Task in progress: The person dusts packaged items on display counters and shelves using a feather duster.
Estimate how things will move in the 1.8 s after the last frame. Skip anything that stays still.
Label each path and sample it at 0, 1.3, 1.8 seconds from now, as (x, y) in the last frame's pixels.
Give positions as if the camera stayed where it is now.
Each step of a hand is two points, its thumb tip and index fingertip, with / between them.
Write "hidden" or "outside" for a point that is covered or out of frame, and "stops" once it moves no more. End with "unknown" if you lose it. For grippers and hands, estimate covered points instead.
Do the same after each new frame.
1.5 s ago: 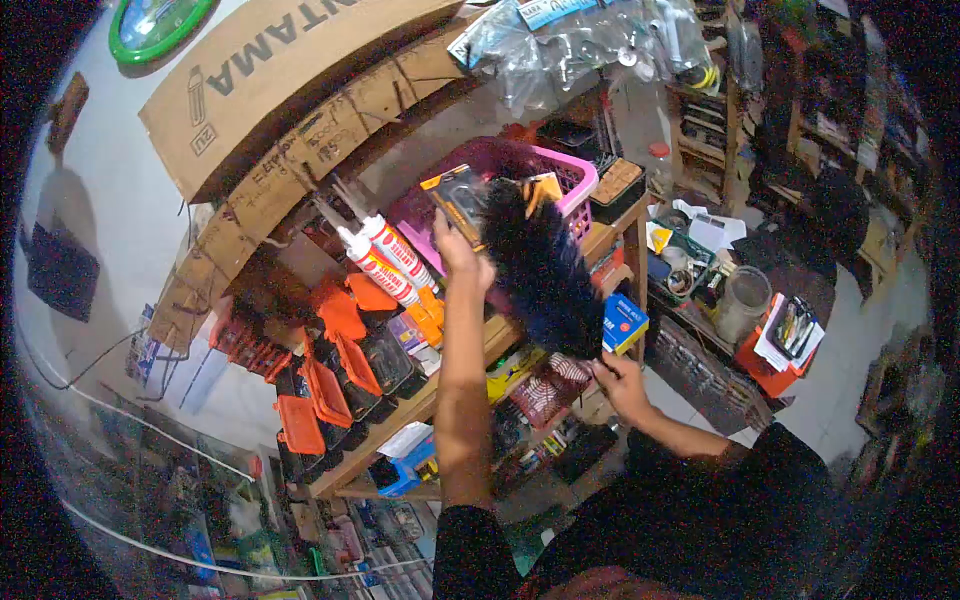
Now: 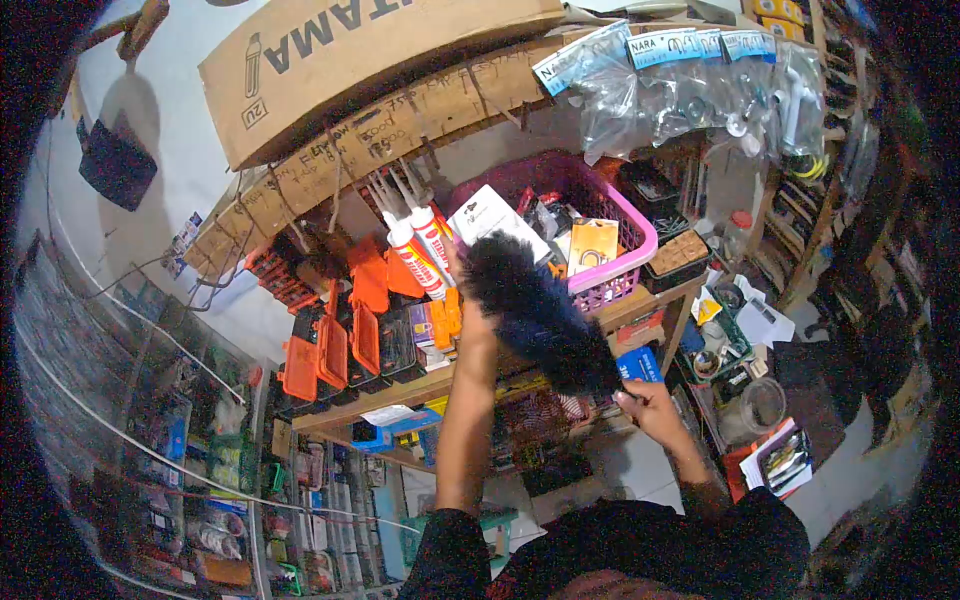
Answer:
black feather duster: (543, 318) (521, 211) (499, 225)
carded blister pack with white back: (494, 222) (491, 246) (432, 295)
left hand: (440, 232)/(486, 206) (461, 228)/(494, 209) (435, 304)/(438, 278)
right hand: (620, 394)/(622, 388) (580, 279)/(578, 270) (536, 244)/(533, 225)

